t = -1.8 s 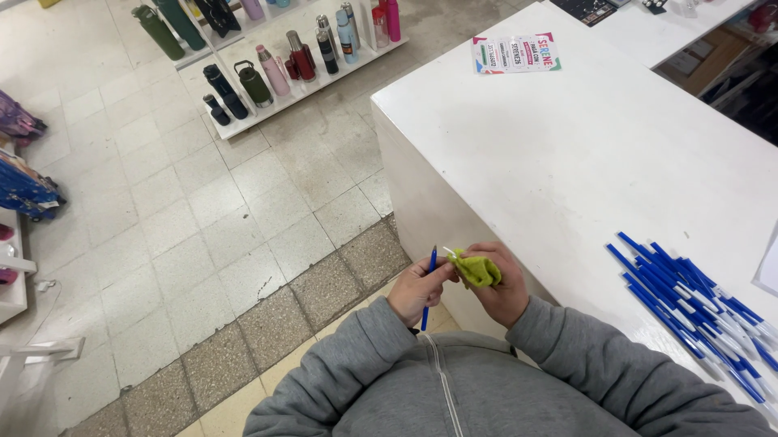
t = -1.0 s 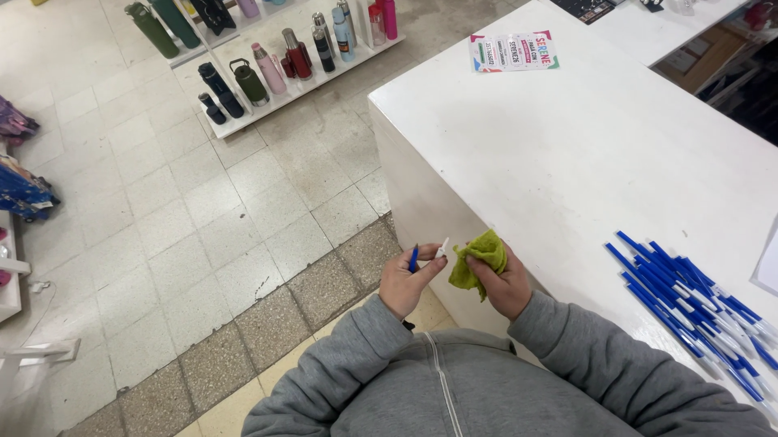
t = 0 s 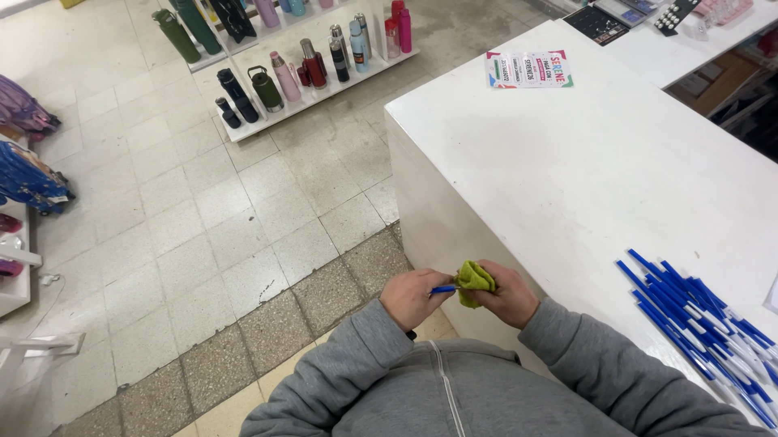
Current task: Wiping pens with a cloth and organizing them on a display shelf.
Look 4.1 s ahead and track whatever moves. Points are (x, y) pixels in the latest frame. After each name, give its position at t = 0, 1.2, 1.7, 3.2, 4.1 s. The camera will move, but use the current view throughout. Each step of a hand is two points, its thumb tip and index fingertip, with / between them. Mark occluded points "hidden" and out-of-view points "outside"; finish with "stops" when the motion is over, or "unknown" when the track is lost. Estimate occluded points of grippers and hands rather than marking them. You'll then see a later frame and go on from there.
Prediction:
blue ballpoint pen: (441, 290) (431, 280) (435, 292) (425, 273) (426, 269)
lime green cloth: (473, 280) (483, 262) (458, 291) (470, 281) (469, 276)
left hand: (453, 293)/(451, 282) (451, 287)/(447, 279) (450, 302)/(447, 290) (447, 276)/(453, 270) (441, 263)/(441, 275)
right hand: (469, 293)/(465, 277) (477, 268)/(481, 251) (457, 310)/(442, 279) (467, 276)/(459, 262) (467, 282)/(462, 267)

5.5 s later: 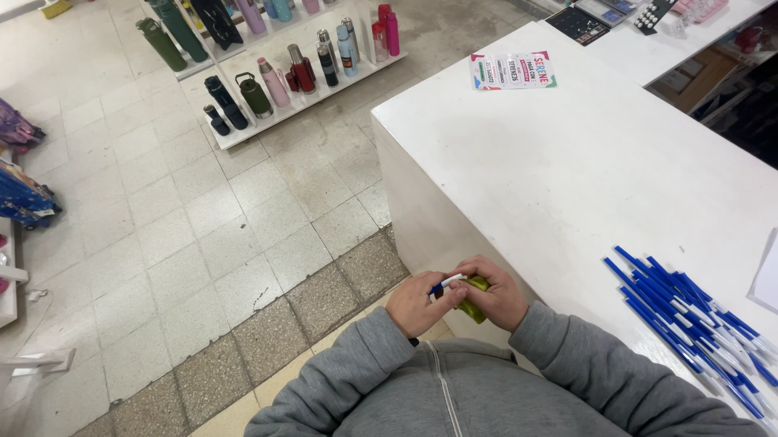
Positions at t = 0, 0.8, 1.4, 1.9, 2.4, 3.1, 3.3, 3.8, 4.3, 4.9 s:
blue ballpoint pen: (439, 289) (479, 262) (543, 364) outside outside outside outside hidden hidden hidden
white pen cap: (453, 279) (474, 219) (555, 337) outside outside hidden hidden hidden hidden hidden
lime green cloth: (474, 299) (524, 300) (523, 401) outside outside outside outside hidden hidden hidden
left hand: (462, 293)/(449, 279) (468, 224)/(483, 226) (545, 347)/(558, 349) outside outside outside unknown
right hand: (457, 284)/(454, 277) (538, 276)/(535, 270) (516, 396)/(528, 382) outside outside outside unknown

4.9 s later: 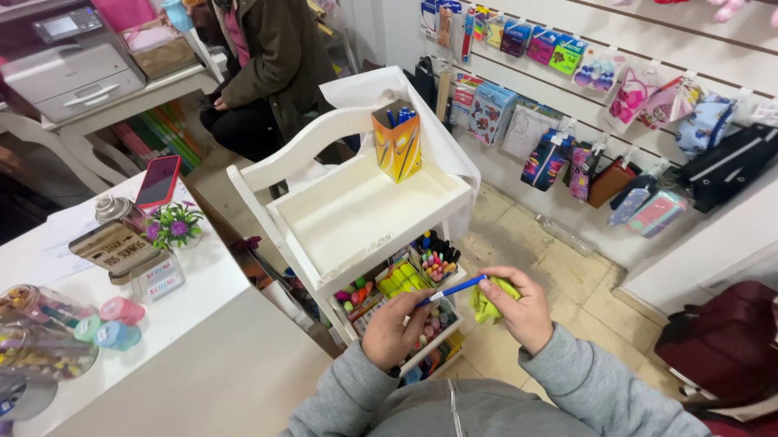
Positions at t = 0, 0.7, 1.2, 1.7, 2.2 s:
blue ballpoint pen: (452, 290) (454, 180) (468, 173) (474, 164) hidden
white pen cap: (422, 303) (419, 203) (437, 196) (438, 180) hidden
lime green cloth: (492, 299) (490, 176) (502, 164) (511, 161) (451, 164)
orange and yellow pen box: (397, 142) (402, 133) (419, 153) (403, 169) (409, 172)
left hand: (426, 310)/(431, 292) (401, 149)/(392, 129) (416, 184)/(402, 139) (400, 203)/(397, 154) (404, 209)/(395, 162)
right hand: (486, 287)/(482, 275) (485, 167)/(489, 155) (496, 157)/(501, 145) (504, 154)/(514, 142) (437, 176)/(432, 164)

